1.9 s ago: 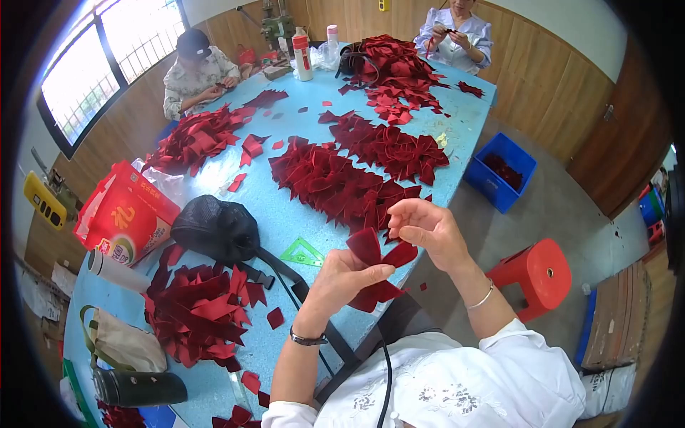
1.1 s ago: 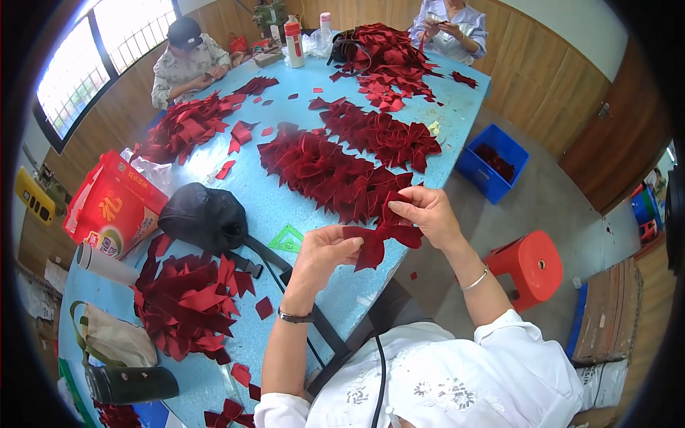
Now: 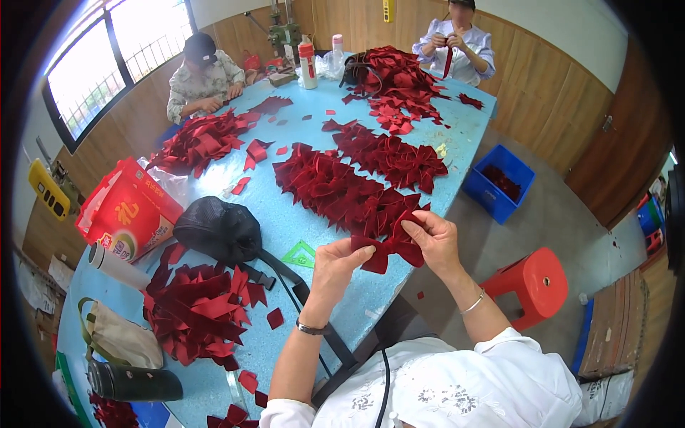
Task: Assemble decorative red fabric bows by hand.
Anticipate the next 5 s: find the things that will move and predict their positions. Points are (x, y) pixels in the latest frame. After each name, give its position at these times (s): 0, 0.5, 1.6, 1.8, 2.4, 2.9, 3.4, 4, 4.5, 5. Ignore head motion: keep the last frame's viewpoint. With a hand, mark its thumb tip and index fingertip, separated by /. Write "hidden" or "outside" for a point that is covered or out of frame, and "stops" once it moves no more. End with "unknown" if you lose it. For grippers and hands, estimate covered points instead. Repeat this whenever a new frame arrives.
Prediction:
dark red fabric bow: (387, 247) (390, 245) (441, 239) (435, 242) (434, 246) (432, 241) (435, 240) (434, 244) stops
left hand: (372, 248)/(374, 242) (371, 246)/(372, 243) (426, 250)/(432, 239) (420, 254)/(428, 244) (414, 251)/(424, 247) (386, 247)/(383, 224) (400, 254)/(402, 241) (396, 255)/(399, 247) (393, 254)/(400, 248) (396, 272)/(403, 260)
right hand: (406, 223)/(405, 217) (409, 225)/(410, 216) (441, 248)/(452, 231) (436, 249)/(449, 233) (437, 252)/(447, 239) (436, 248)/(447, 238) (438, 249)/(447, 238) (438, 252)/(446, 244) stops

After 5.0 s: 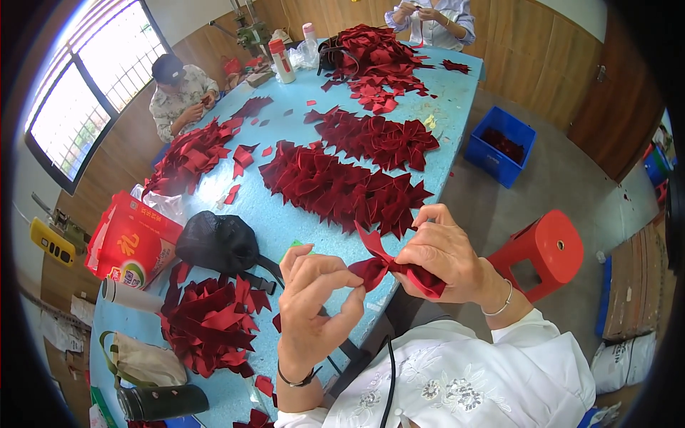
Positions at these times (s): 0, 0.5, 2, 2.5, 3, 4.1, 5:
dark red fabric bow: (390, 263) (400, 273) (374, 281) (374, 285) (370, 279) (385, 264) (392, 260)
left hand: (350, 294)/(352, 283) (372, 309)/(372, 283) (362, 289)/(349, 278) (346, 277)/(358, 283) (348, 274)/(346, 259) (362, 272)/(361, 257) (369, 262)/(369, 253)
right hand: (401, 270)/(404, 260) (412, 276)/(421, 269) (383, 287)/(384, 278) (381, 295)/(384, 285) (378, 281)/(379, 271) (393, 262)/(389, 253) (402, 255)/(397, 248)

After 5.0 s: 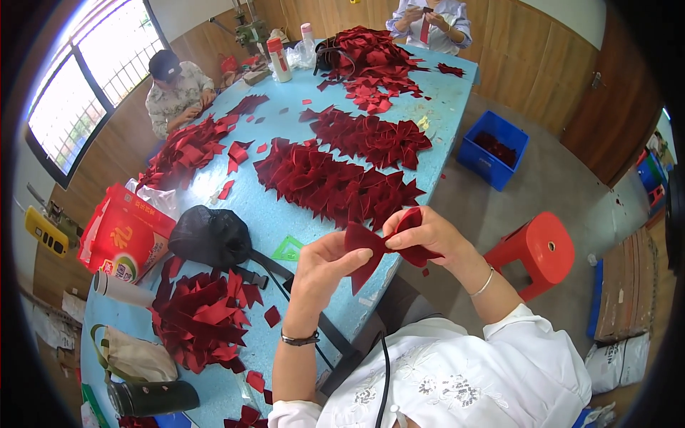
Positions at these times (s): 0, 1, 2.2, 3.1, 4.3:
dark red fabric bow: (384, 244) (370, 224) (376, 225) (385, 217) (357, 192)
left hand: (362, 245)/(362, 237) (343, 228)/(348, 226) (348, 233)/(353, 226) (354, 225)/(359, 218) (327, 207)/(336, 208)
right hand: (394, 239)/(389, 233) (409, 194)/(397, 198) (419, 214)/(415, 204) (432, 209)/(429, 205) (420, 283)/(446, 264)

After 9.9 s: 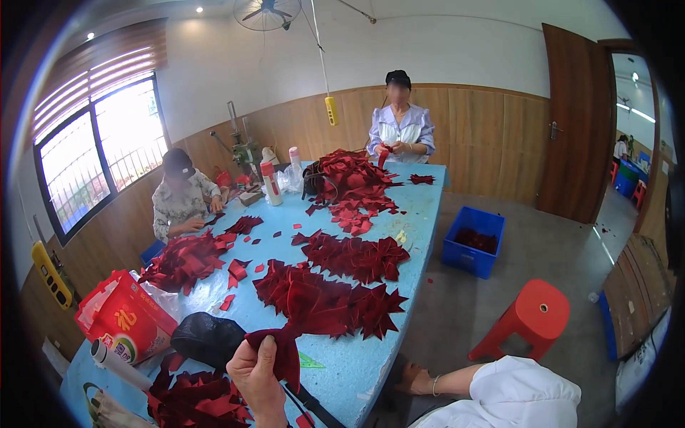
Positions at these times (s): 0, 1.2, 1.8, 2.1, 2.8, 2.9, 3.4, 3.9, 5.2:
dark red fabric bow: (290, 332) (279, 335) (315, 379) (296, 385) (220, 359) (233, 350) (248, 340) (242, 320) (341, 263)
left hand: (267, 336)/(272, 336) (258, 339)/(263, 339) (287, 388)/(287, 375) (264, 397)/(271, 386) (203, 361)/(208, 354) (214, 352)/(218, 345) (227, 346)/(232, 341) (225, 326)/(228, 325) (325, 265)/(325, 263)
right hand: (394, 386)/(411, 367) (392, 388)/(408, 367) (400, 371)/(418, 347) (390, 382)/(409, 359) (357, 414)/(372, 392) (361, 411)/(377, 389) (381, 401)/(397, 379) (366, 388)/(372, 376) (398, 364)/(412, 345)

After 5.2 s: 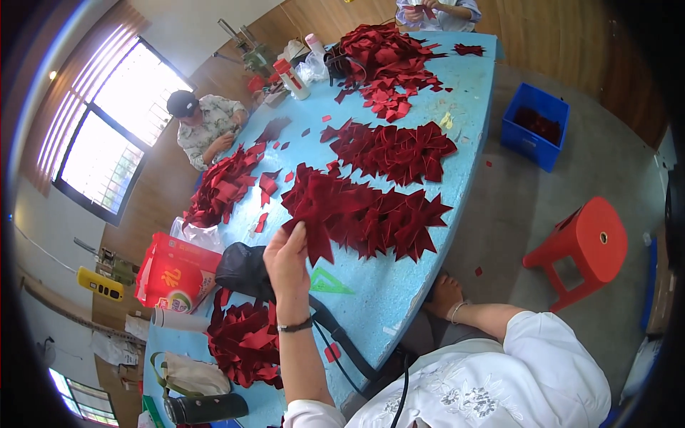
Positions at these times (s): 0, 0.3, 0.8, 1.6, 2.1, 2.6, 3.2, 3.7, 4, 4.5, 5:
dark red fabric bow: (316, 217) (358, 195) (327, 197) hidden hidden hidden hidden hidden hidden hidden hidden
red fabric ribbon piece: hidden hidden hidden hidden hidden (250, 356) (250, 356) (253, 350) (258, 352) (220, 334) (300, 332)
left hand: (292, 226)/(294, 222) (341, 194)/(339, 197) (334, 213)/(330, 219) (186, 375)/(182, 367) outside/(154, 427) (203, 402)/(204, 399) (226, 386)/(220, 379) (237, 371)/(232, 365) (243, 372)/(235, 363) (208, 371)/(199, 359) (258, 371)/(246, 368)
right hand: (425, 304)/(444, 282) (439, 304)/(459, 281) (435, 312)/(455, 290) (413, 331)/(434, 309) (385, 351)/(398, 327) (380, 353)/(388, 340) (386, 349)/(402, 332) (391, 346)/(410, 324) (396, 349)/(418, 321) (405, 372)/(419, 353) (297, 358)/(290, 355)

